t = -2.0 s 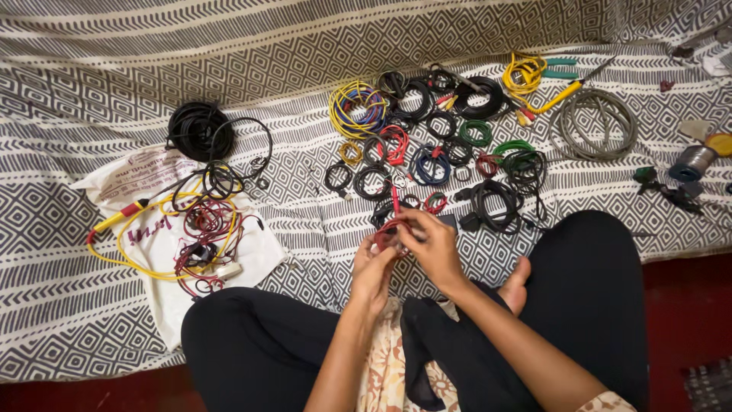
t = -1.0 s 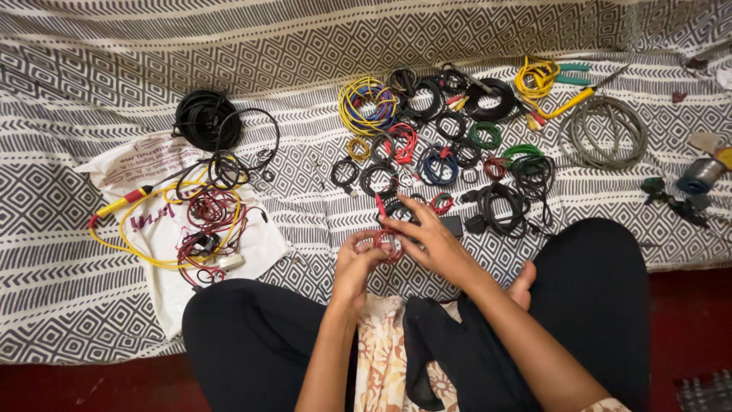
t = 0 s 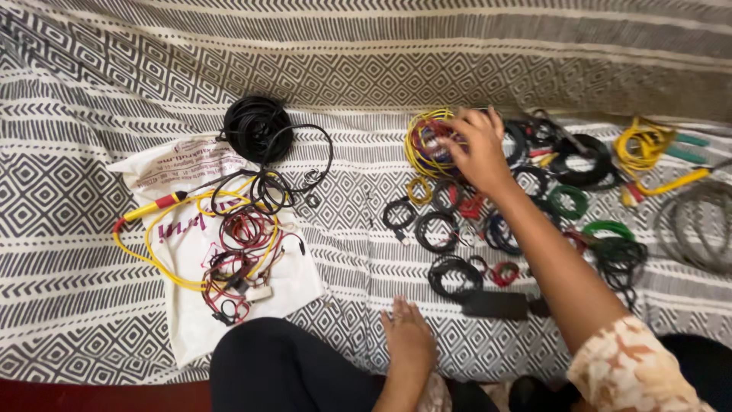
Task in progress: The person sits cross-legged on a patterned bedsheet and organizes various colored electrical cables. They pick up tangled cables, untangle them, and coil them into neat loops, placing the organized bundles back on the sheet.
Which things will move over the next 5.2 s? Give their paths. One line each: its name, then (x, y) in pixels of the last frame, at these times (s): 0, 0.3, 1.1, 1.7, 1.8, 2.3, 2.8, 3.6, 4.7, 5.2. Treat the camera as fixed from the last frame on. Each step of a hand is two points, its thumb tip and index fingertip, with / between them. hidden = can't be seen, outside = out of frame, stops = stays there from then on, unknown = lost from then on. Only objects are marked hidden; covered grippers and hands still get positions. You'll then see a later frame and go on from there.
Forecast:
small red test lead with probe: (432, 140) (386, 142) (378, 156) stops
red-black twisted wire with white plug: (242, 282) (242, 282) (242, 282) (310, 234) (347, 202) (464, 275) (442, 281) (406, 242) (426, 316) (405, 301)
left hand: (425, 337)/(408, 303) (433, 345)/(409, 303) (445, 330)/(424, 299) (446, 310)/(434, 300) (396, 292)/(391, 287) (426, 300)/(404, 255) (428, 298)/(439, 301) (295, 270)/(290, 276) (453, 359)/(466, 372) (424, 341)/(433, 360)
right hand: (441, 143)/(445, 125) (394, 136)/(383, 127) (299, 206)/(287, 196) (303, 234)/(298, 230) (382, 216)/(368, 213) (598, 318)/(574, 320) (514, 308)/(508, 278) (655, 300)/(649, 283) (488, 335)/(497, 321) (467, 337)/(459, 310)

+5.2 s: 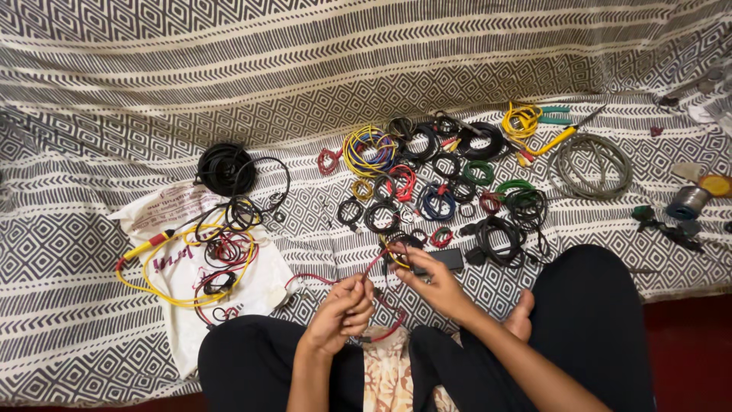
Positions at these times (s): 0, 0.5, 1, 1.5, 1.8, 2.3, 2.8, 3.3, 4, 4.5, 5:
red-black twisted wire with white plug: (368, 278) (357, 261) (351, 268) (357, 267) (358, 263) (357, 262) (351, 266) (380, 245) (428, 289) (393, 283) (372, 288)
left hand: (359, 283)/(368, 296) (330, 264)/(339, 278) (316, 262)/(328, 274) (320, 280)/(316, 269) (321, 277)/(313, 271) (303, 275)/(293, 273) (272, 273)/(272, 269) (322, 278)/(325, 265) (394, 307)/(407, 298) (361, 294)/(369, 283) (348, 279)/(347, 265)
right hand: (397, 278)/(391, 261) (417, 271)/(412, 270) (408, 297)/(415, 283) (428, 262)/(431, 253) (442, 252)/(444, 242) (449, 247)/(448, 230) (447, 271)/(435, 258) (512, 232)/(493, 225) (500, 220)/(517, 197) (437, 261)/(426, 229) (407, 305)/(384, 314)

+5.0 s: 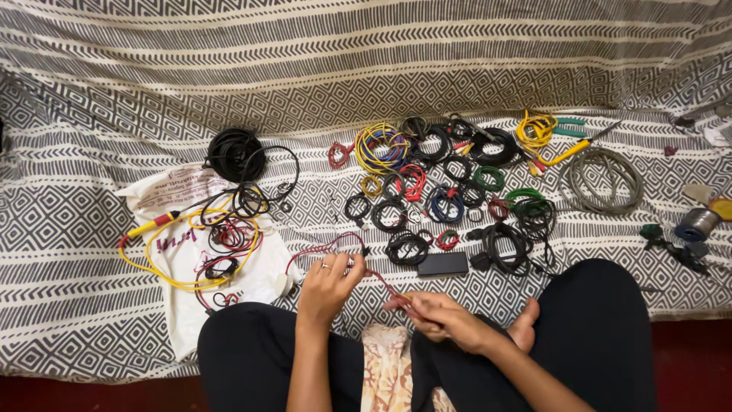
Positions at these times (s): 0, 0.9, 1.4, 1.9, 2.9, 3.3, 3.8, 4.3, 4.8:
red-black twisted wire with white plug: (381, 282) (412, 265) (449, 257) (449, 259) (407, 307) (457, 249) (446, 254) (460, 253) (457, 243)
left hand: (356, 271)/(357, 256) (399, 270)/(398, 257) (416, 291)/(415, 290) (408, 295)/(409, 290) (385, 267)/(386, 272) (398, 271)/(403, 279) (373, 257)/(378, 255) (424, 289)/(428, 298) (428, 300)/(424, 304)
right hand: (415, 300)/(391, 308) (463, 252)/(456, 254) (543, 211)/(526, 203) (494, 219)/(494, 204) (427, 287)/(400, 300) (492, 230)/(466, 227) (474, 238)/(445, 235) (491, 226)/(467, 224) (466, 238)/(475, 215)

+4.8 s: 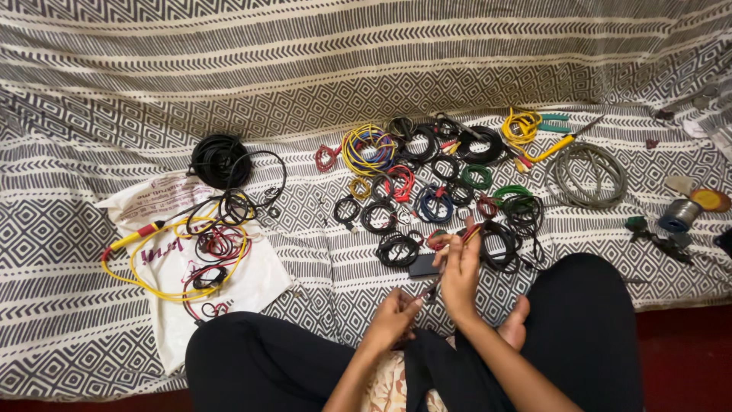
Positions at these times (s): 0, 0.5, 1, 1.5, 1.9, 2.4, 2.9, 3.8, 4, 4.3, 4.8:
red-black twisted wire with white plug: (448, 243) (426, 249) (405, 271) (415, 267) (417, 266) (409, 281) (402, 299) (446, 249) (440, 258) (444, 261) (429, 288)
left hand: (421, 300)/(417, 304) (383, 284)/(387, 275) (376, 274)/(373, 269) (379, 276)/(377, 271) (379, 275)/(376, 270) (378, 274)/(376, 269) (384, 279)/(384, 274) (413, 304)/(415, 295) (395, 298)/(399, 290) (384, 282)/(385, 280) (357, 272)/(360, 266)
right hand: (456, 237)/(465, 214) (411, 268)/(417, 240) (414, 302)/(396, 252) (408, 280)/(403, 247) (405, 279)/(403, 252) (394, 313)/(387, 265) (408, 282)/(389, 298) (444, 244)/(438, 254) (463, 237)/(462, 246) (465, 240)/(466, 243) (446, 259)/(437, 267)

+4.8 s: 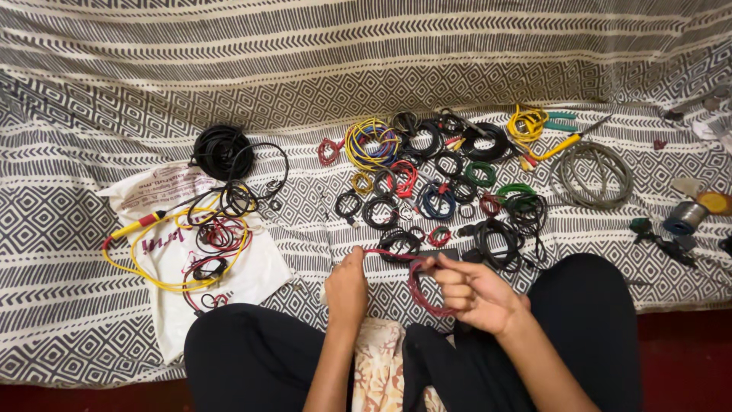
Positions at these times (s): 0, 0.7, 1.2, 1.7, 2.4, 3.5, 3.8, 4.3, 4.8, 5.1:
red-black twisted wire with white plug: (428, 284) (447, 258) (452, 242) (403, 280) (415, 279) (403, 267) (398, 268) (393, 263) stops
left hand: (355, 266)/(359, 260) (421, 288)/(423, 283) (424, 286)/(421, 281) (407, 290)/(400, 265) (402, 273)/(400, 277) (385, 266)/(404, 273) (383, 268)/(397, 274) (379, 270)/(384, 280) (372, 265)/(390, 272) (383, 270)/(380, 278)
right hand: (446, 254)/(436, 263) (465, 233)/(457, 243) (448, 234)/(449, 232) (408, 262)/(415, 287) (420, 245)/(414, 254) (423, 253)/(403, 256) (413, 260)/(402, 261) (410, 254)/(398, 254) (408, 263)/(395, 261) (409, 266)/(400, 263)

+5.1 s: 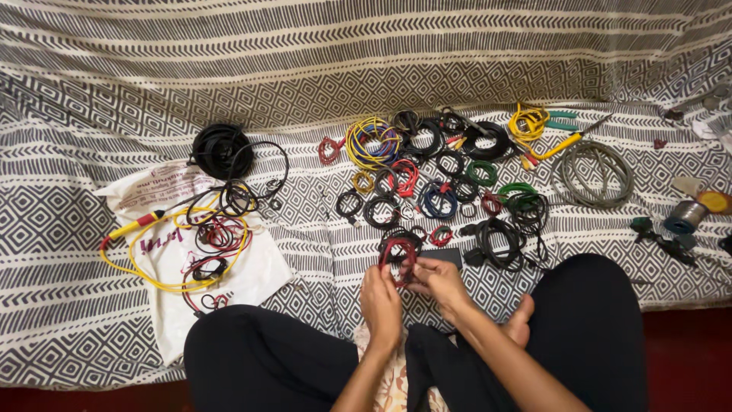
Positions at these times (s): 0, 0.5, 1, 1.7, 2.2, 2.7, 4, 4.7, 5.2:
red-black twisted wire with white plug: (397, 261) (337, 208) (314, 153) (318, 155) (324, 166) stops
red and black test leads: (218, 235) (218, 235) (218, 235) (218, 235) (218, 235) (218, 235) (361, 256) (416, 278) (448, 254)
yellow-red soldering iron with yellow cord: (133, 225) (133, 225) (133, 225) (133, 225) (133, 225) (133, 225) (195, 275) (221, 265) (225, 264)
left hand: (388, 271)/(386, 279) (322, 211)/(331, 224) (305, 163)/(316, 165) (305, 164)/(300, 175) (327, 180)/(307, 169) (219, 273)/(210, 269) (336, 273)/(329, 277) (351, 325)/(336, 298) (252, 314)/(253, 312)
right hand: (415, 267)/(405, 264) (412, 269)/(403, 269) (408, 271)/(401, 268) (407, 267)/(398, 265) (411, 265)/(401, 265) (417, 270)/(408, 269) (386, 304)/(399, 247) (456, 242)/(437, 254) (510, 215)/(492, 230)

